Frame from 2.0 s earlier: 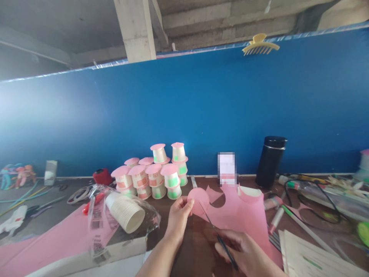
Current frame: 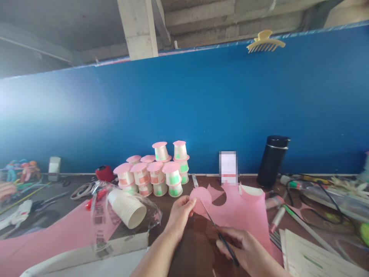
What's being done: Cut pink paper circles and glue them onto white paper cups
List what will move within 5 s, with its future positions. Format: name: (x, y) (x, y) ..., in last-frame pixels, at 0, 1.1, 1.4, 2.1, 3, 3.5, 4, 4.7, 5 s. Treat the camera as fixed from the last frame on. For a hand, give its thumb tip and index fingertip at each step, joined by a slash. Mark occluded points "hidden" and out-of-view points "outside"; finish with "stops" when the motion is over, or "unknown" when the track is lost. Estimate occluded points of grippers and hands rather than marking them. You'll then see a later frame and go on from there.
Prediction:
right hand: (215, 244)/(216, 252) (216, 244)/(216, 248) (215, 242)/(217, 248) (216, 240)/(223, 251) (215, 239)/(228, 252) (216, 241)/(228, 252) (216, 234)/(219, 248) (217, 233)/(216, 243) (217, 233)/(215, 240)

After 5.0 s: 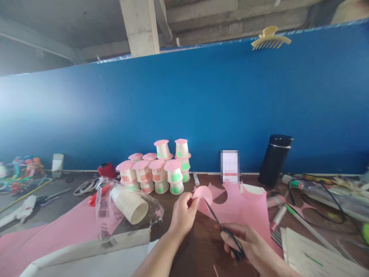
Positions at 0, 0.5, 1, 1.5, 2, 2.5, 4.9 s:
black-handled scissors: (223, 229) (223, 229) (223, 230) (223, 230) (225, 232) (231, 216) (233, 225)
pink paper circle: (202, 197) (202, 197) (202, 197) (202, 198) (197, 194) (200, 198) (217, 225)
pink and white glue stick: (276, 201) (276, 201) (276, 201) (276, 201) (276, 201) (276, 201) (297, 181)
left hand: (197, 198)/(194, 206) (198, 197)/(194, 206) (197, 197)/(195, 206) (198, 198)/(193, 206) (194, 194)/(191, 202) (196, 197)/(191, 207) (206, 222)/(206, 214)
right hand: (218, 230)/(217, 236) (220, 229)/(216, 233) (220, 230)/(223, 245) (221, 230)/(225, 246) (220, 237)/(222, 236) (236, 223)/(232, 223) (292, 176)/(294, 181)

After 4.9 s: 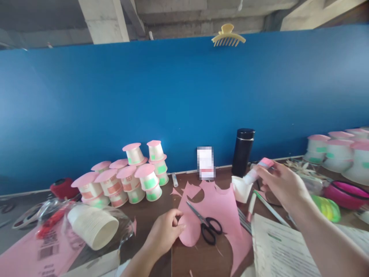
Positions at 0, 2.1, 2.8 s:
white paper cup: (241, 189) (253, 172) (191, 210)
pink and white glue stick: (258, 171) (259, 206) (259, 206)
left hand: (183, 225)/(184, 216) (183, 219)/(181, 214) (193, 227)/(196, 214)
right hand: (254, 167)/(256, 171) (267, 179)/(266, 168) (226, 236)/(209, 203)

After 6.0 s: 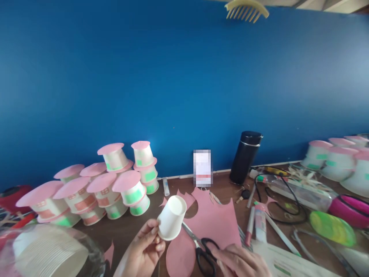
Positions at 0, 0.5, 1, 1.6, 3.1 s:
white paper cup: (172, 218) (169, 217) (174, 220) (177, 221) (183, 228)
left hand: (157, 229)/(155, 224) (154, 230)/(152, 225) (160, 230)/(158, 225) (163, 233)/(162, 225) (168, 234)/(168, 231)

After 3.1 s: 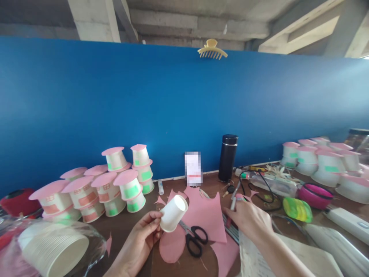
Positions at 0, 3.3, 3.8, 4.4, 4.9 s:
white paper cup: (174, 213) hidden hidden (182, 226) (182, 228)
white marker with pink ends: (232, 206) hidden hidden (223, 221) (235, 209)

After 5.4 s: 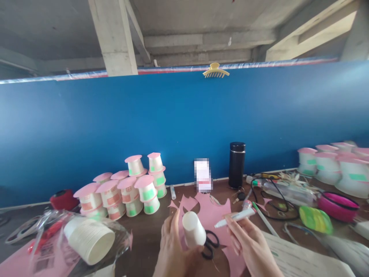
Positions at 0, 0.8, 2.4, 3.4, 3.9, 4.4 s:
white paper cup: (194, 229) (206, 237) (214, 232) (192, 217) (197, 221) (205, 226)
white marker with pink ends: (235, 218) (229, 231) (237, 223) hidden hidden (235, 254)
left hand: (196, 240)/(178, 212) (213, 250)/(201, 223) (200, 237)/(213, 236) (192, 230)/(189, 226) (196, 235)/(197, 230) (205, 241)/(201, 234)
right hand: (227, 216)/(227, 227) (213, 237)/(214, 218) (224, 221)/(224, 208) unknown

